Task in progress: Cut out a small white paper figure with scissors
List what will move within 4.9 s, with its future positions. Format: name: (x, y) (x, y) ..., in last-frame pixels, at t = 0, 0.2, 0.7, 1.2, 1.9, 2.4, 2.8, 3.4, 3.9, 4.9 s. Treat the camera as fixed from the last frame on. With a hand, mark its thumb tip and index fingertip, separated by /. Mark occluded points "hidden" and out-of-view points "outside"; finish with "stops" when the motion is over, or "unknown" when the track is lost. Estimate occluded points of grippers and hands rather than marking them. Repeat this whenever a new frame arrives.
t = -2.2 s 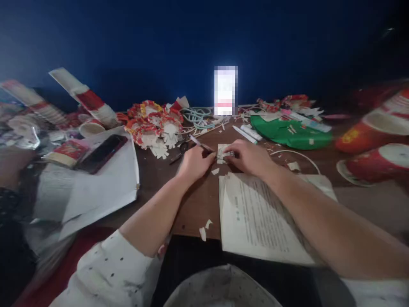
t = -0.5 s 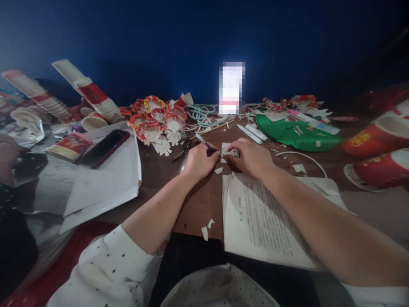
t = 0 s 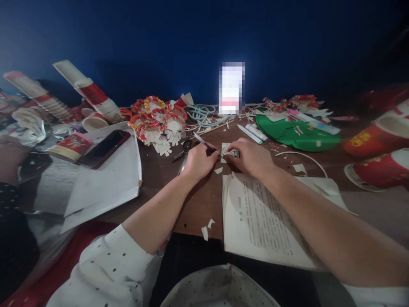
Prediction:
dark pen with pale end: (205, 143) (205, 142) (206, 143) (207, 143) (211, 143) stops
left hand: (217, 151)/(219, 152) (217, 151)/(218, 151) (218, 151)/(219, 151) (218, 151)/(219, 151) (220, 151)/(221, 150) (220, 150)/(222, 149) (221, 145)/(224, 144) stops

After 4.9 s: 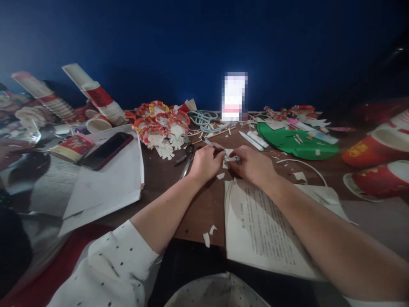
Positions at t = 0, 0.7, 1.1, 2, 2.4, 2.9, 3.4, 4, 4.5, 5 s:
dark pen with pale end: (215, 147) (218, 146) (219, 145) (218, 146) (215, 147) (211, 146) (210, 146) (212, 147) (212, 148) (208, 133)
left hand: (222, 151)/(224, 151) (223, 152)/(225, 151) (223, 153)/(225, 152) (223, 155)/(224, 153) (222, 155)/(224, 154) (220, 154)/(221, 155) (219, 154)/(221, 155) (219, 155)/(221, 154) (219, 154)/(221, 153) (217, 135)/(217, 134)

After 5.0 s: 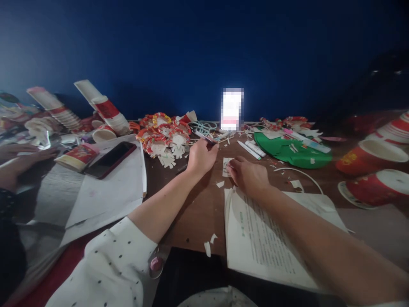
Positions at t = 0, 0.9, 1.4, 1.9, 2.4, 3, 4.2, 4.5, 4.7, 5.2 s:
dark pen with pale end: (208, 142) (216, 147) stops
left hand: (217, 145)/(217, 144) (223, 151)/(224, 150) (223, 152)/(225, 151) (224, 153)/(225, 151) (225, 153)/(226, 152) (225, 153)/(226, 152) (225, 155)/(226, 154) stops

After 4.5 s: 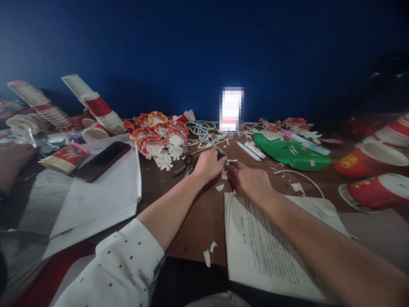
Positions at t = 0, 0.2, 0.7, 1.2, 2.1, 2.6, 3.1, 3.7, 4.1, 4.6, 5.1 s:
dark pen with pale end: (217, 150) (217, 149) (215, 151) (214, 151) (218, 151) hidden hidden (204, 147) hidden hidden hidden
right hand: (229, 172)/(226, 170) (229, 173)/(226, 170) (230, 173)/(225, 169) (231, 173)/(226, 169) (231, 174)/(226, 169) (231, 174)/(227, 169) (230, 173)/(227, 169) (237, 164)/(231, 153) (237, 165)/(236, 154) (229, 166)/(227, 152) (231, 165)/(227, 150)

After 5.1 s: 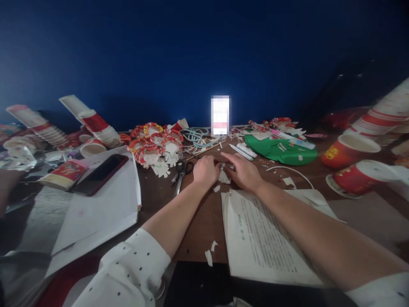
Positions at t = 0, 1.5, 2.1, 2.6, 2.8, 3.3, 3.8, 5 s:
small white paper piece: (224, 175) (232, 162) (233, 159) (228, 153) stops
left hand: (219, 164)/(217, 162) (223, 156)/(221, 162) (224, 160)/(223, 163) (222, 158)/(220, 160) (222, 159)/(220, 160) (220, 160)/(220, 160) (220, 160)/(220, 160) (226, 160)/(223, 163)
right hand: (226, 167)/(221, 153) (237, 155)/(239, 144) (239, 154)/(238, 143) (233, 159)/(231, 149) (234, 158)/(231, 150) (236, 159)/(230, 152) (235, 159)/(230, 152) (234, 159)/(227, 153)

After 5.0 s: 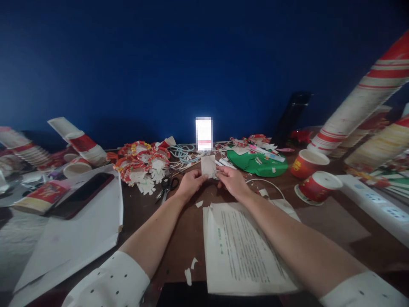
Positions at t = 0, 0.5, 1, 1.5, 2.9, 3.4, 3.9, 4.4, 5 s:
small white paper piece: (208, 166) (196, 161) (196, 159) (176, 174) (209, 164) (204, 162) (203, 161) (201, 161) (208, 162)
black-handled scissors: (166, 188) (166, 188) (166, 188) hidden (205, 185) (214, 178) (216, 165) (207, 177) (208, 183)
left hand: (209, 174)/(206, 177) (200, 167)/(197, 169) (198, 166)/(199, 168) (173, 181)/(171, 182) (216, 171)/(213, 169) (208, 167)/(207, 164) (207, 164)/(205, 163) (207, 162)/(205, 164) (213, 166)/(210, 169)
right hand: (215, 173)/(210, 168) (213, 177)/(208, 172) (210, 184)/(205, 183) (210, 184)/(205, 183) (217, 165)/(217, 171) (224, 168)/(220, 164) (222, 162)/(223, 156) (216, 170)/(215, 170) (210, 178)/(211, 174)

